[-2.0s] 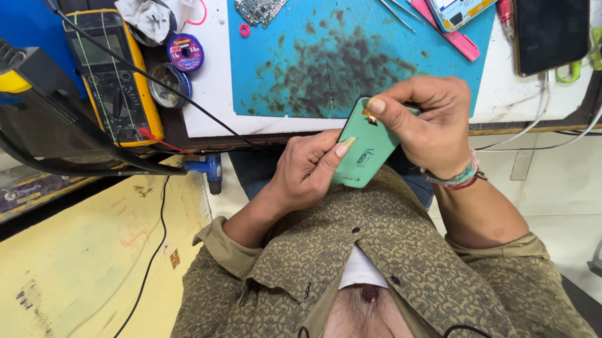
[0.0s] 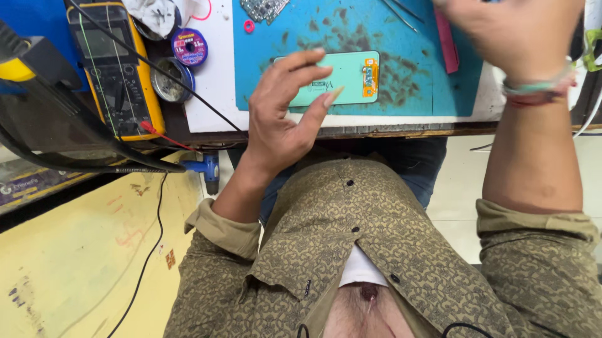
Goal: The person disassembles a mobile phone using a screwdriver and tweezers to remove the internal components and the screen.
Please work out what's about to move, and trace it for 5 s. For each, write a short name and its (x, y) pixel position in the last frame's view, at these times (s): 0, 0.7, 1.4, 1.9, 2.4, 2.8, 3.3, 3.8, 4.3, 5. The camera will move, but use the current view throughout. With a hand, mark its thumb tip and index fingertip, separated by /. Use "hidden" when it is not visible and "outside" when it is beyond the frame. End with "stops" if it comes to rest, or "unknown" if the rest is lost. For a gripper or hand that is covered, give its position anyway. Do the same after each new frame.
green-backed phone screen panel: (327, 79) (327, 79) (327, 79) (328, 87) (451, 17) (454, 12) (458, 7) (458, 7) (458, 7) hidden
phone body with exposed silver frame: hidden (342, 108) (312, 103) (231, 86) (323, 92) (351, 83) (349, 81) (325, 84) (312, 85) (350, 82)
pink-handled blade tool: (447, 39) (447, 39) (447, 39) (447, 39) (447, 39) (444, 29) (389, 54) hidden hidden hidden
left hand: (331, 96)/(327, 71) (327, 152)/(362, 76) (321, 140)/(315, 64) (219, 109)/(240, 61) (313, 110)/(312, 74) (353, 78)/(361, 49) (323, 116)/(295, 58) (326, 116)/(293, 58) (324, 115)/(294, 60) (319, 112)/(297, 60)

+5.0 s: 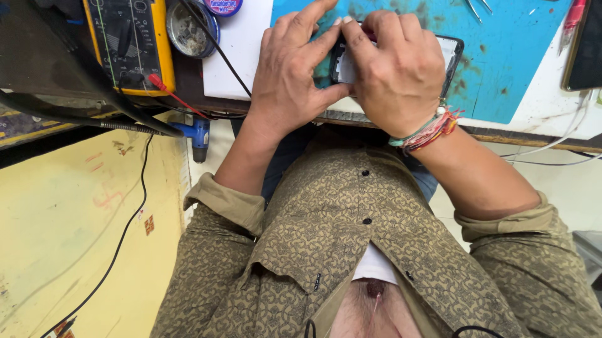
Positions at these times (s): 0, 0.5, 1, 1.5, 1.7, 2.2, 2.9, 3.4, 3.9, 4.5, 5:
phone body with exposed silver frame: (395, 62) (395, 51) (394, 60) (390, 58) (389, 56) (391, 56) (381, 53) (392, 51) (392, 51) (392, 54) (380, 61)
pink-handled blade tool: hidden hidden (394, 62) (414, 67) (422, 69) (444, 75) (455, 27) hidden hidden hidden (489, 28)
left hand: (348, 91)/(336, 26) (349, 91)/(334, 24) (352, 95)/(332, 24) (350, 93)/(333, 23) (352, 93)/(332, 22) (347, 90)/(333, 22) (351, 90)/(333, 24) (346, 60)/outside (367, 93)/(357, 99) (385, 133)/(350, 13) (377, 131)/(358, 24)
right hand: (363, 57)/(347, 22) (378, 88)/(358, 57) (393, 64)/(399, 47) (368, 38)/(358, 26) (362, 36)/(354, 25) (359, 49)/(347, 31) (375, 82)/(352, 76) (445, 45)/(442, 46) (402, 94)/(405, 89) (423, 45)/(421, 40) outside/(393, 1)

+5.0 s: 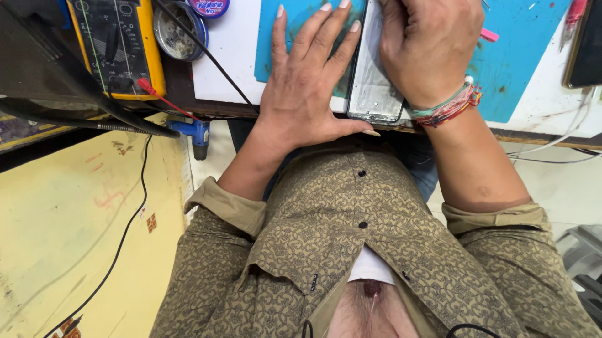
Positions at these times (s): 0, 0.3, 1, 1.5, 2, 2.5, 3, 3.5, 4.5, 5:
phone body with exposed silver frame: (376, 64) (377, 67) (388, 56) (393, 60) (404, 67) (404, 64) (401, 64) (406, 62) stops
pink-handled blade tool: (487, 35) (490, 39) (463, 86) (455, 92) (463, 109) (466, 80) (455, 79) (459, 73) (453, 86) (452, 88)
left hand: (375, 134)/(355, 26) (375, 132)/(357, 29) (369, 124)/(353, 29) (390, 120)/(348, 38) (370, 111)/(390, 29) (344, 99)/(313, 49) (356, 101)/(336, 34) (352, 99)/(338, 37) (350, 97)/(337, 37) (347, 97)/(336, 36)
right hand: (394, 1)/(390, 3) (399, 8)/(390, 8) (381, 126)/(361, 117) (442, 89)/(444, 83) (434, 98)/(444, 94) (378, 54)/(369, 51) (374, 45)/(363, 34) (371, 64)/(355, 45) (371, 66)/(357, 56) (360, 94)/(348, 89)

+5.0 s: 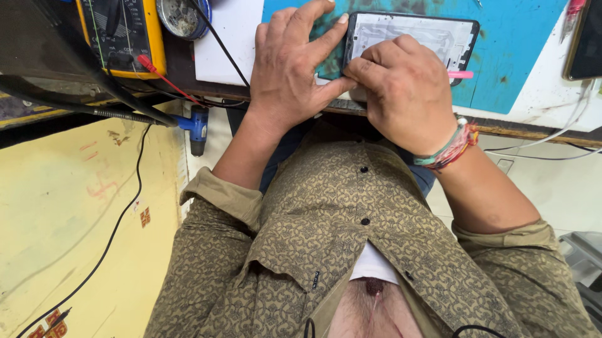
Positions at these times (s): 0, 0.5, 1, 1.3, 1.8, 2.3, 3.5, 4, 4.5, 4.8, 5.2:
phone body with exposed silver frame: (410, 45) (410, 47) (410, 48) (411, 46) (405, 36) (412, 35) (386, 48) (389, 51) (399, 47) (400, 36) (399, 40)
pink-handled blade tool: (457, 74) (463, 63) (467, 50) (466, 52) (411, 96) hidden hidden (502, 21) (558, 56) (539, 62) (539, 62)
left hand: (351, 85)/(341, 21) (355, 87)/(341, 20) (352, 85)/(340, 22) (350, 83)/(341, 21) (372, 116)/(369, 80) (374, 105)/(348, 64) (390, 114)/(358, 8) (387, 111)/(360, 9) (381, 110)/(360, 18) (362, 106)/(368, 87) (363, 120)/(337, 124)
right hand: (364, 81)/(353, 75) (374, 42)/(366, 34) (367, 60)/(355, 37) (363, 84)/(353, 75) (386, 87)/(388, 82) (473, 37)/(469, 29) unknown

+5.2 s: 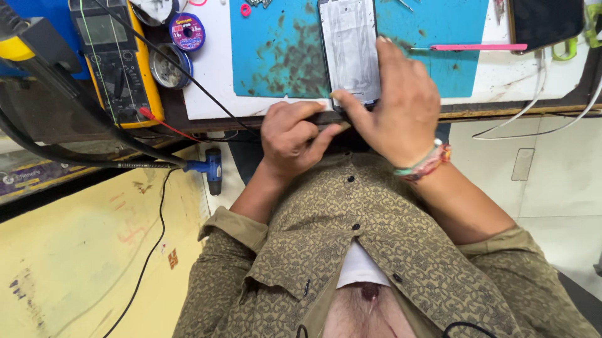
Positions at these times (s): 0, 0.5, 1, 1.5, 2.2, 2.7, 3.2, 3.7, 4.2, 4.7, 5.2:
phone body with exposed silver frame: (350, 52) (346, 40) (328, 58) (328, 61) (327, 58) (329, 55) (328, 57) (322, 51) stops
left hand: (336, 126)/(313, 133) (328, 95)/(321, 57) (338, 64)/(328, 23) (340, 67)/(321, 28) (345, 63)/(324, 27) (351, 69)/(330, 25) (371, 80)/(326, 28) (366, 80)/(315, 28) (373, 82)/(294, 29) (357, 69)/(291, 31) (367, 72)/(295, 33)
right hand: (339, 97)/(382, 40) (373, 93)/(381, 54) (365, 90)/(403, 89) (369, 79)/(402, 85) (358, 80)/(394, 82) (377, 80)/(393, 84) (362, 87)/(396, 91) (365, 89)/(390, 85) (356, 89)/(368, 81) (347, 76)/(364, 74) (349, 75)/(361, 76)

